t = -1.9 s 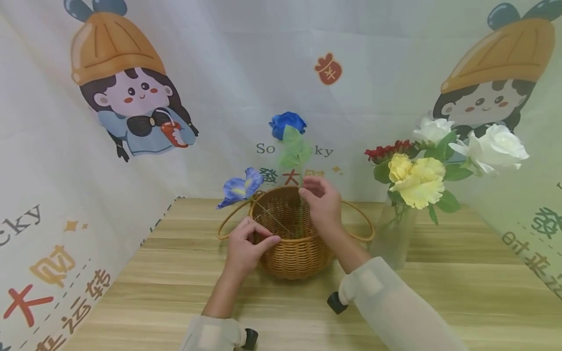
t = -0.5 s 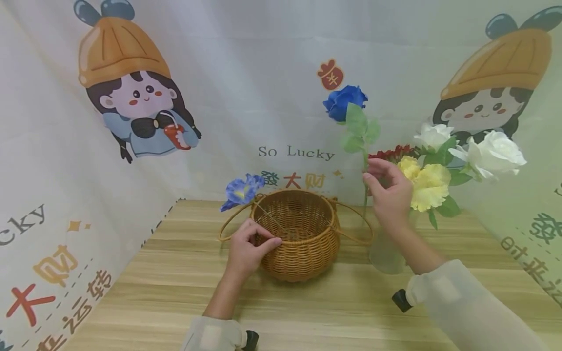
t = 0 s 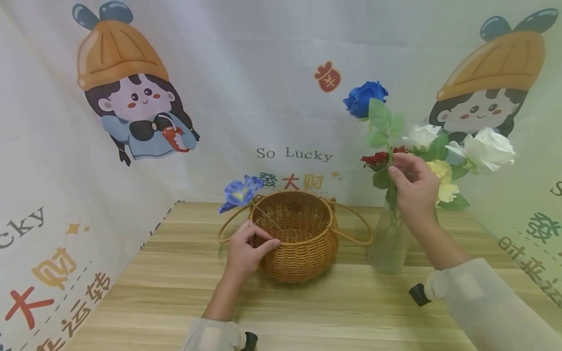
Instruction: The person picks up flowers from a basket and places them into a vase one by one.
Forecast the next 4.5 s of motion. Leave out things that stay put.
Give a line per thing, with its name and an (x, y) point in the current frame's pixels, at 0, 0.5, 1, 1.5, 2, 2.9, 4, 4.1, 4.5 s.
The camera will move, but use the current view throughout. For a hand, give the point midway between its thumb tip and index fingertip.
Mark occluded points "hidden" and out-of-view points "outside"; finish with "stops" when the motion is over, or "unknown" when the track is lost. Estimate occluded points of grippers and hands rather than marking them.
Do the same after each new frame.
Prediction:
blue rose: (365, 100) (383, 89) (392, 81) (402, 72) (394, 71) (371, 99) (384, 121) (380, 125) (379, 130)
right hand: (378, 161) (391, 151) (397, 148) (399, 143) (399, 140) (390, 155) (393, 179) (392, 181) (391, 185)

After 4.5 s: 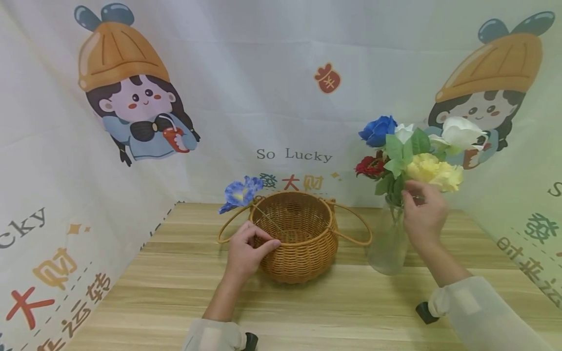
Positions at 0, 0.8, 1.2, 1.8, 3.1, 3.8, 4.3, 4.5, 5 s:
blue rose: (378, 132) (384, 140) (383, 154) stops
right hand: (390, 186) (386, 193) (383, 201) (365, 209) (293, 214) (276, 209) (272, 213) (270, 219) (268, 225)

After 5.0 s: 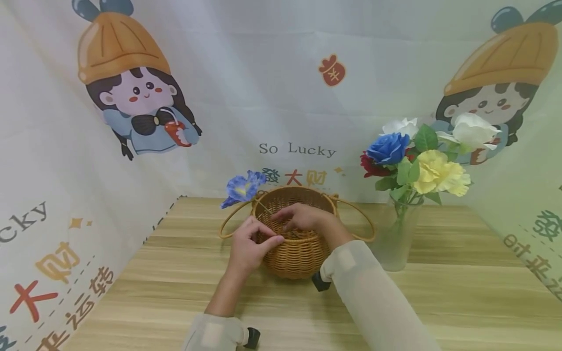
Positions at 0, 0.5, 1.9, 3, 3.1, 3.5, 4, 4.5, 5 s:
blue-purple iris: (244, 188) (252, 181) (279, 143) (329, 117) (334, 116) (369, 103) (392, 102) (430, 98) (508, 66)
right hand: (271, 221) (273, 217) (281, 197) (309, 180) (312, 179) (331, 170) (349, 172) (375, 172) (412, 154)

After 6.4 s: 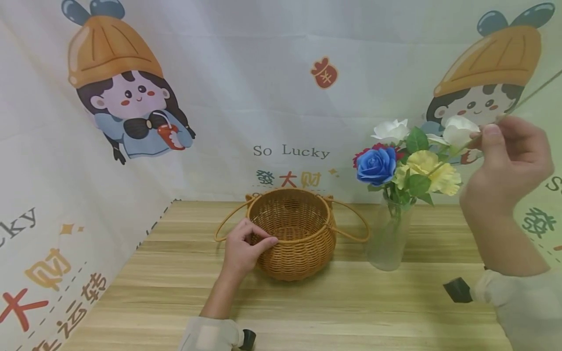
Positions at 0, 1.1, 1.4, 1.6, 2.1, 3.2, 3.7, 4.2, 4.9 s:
blue-purple iris: (525, 100) (524, 87) (525, 103) (528, 114) (530, 141) (512, 136) (497, 141) (478, 148) (467, 163)
right hand: (469, 125) (430, 156) (429, 164) (431, 169) (428, 182) (432, 172) (425, 172) (420, 179) (419, 188)

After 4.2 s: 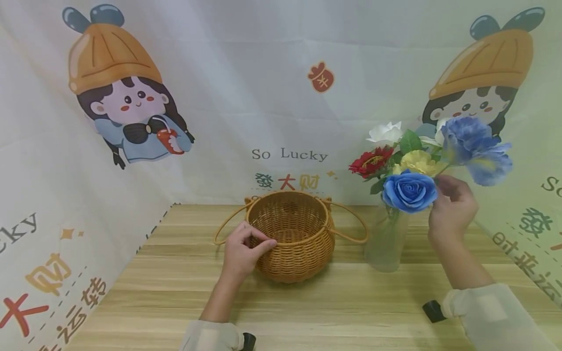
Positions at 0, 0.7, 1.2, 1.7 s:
blue-purple iris: (473, 149) (462, 164) (441, 172) (441, 172)
right hand: (416, 180) (416, 189) (413, 207) (410, 218)

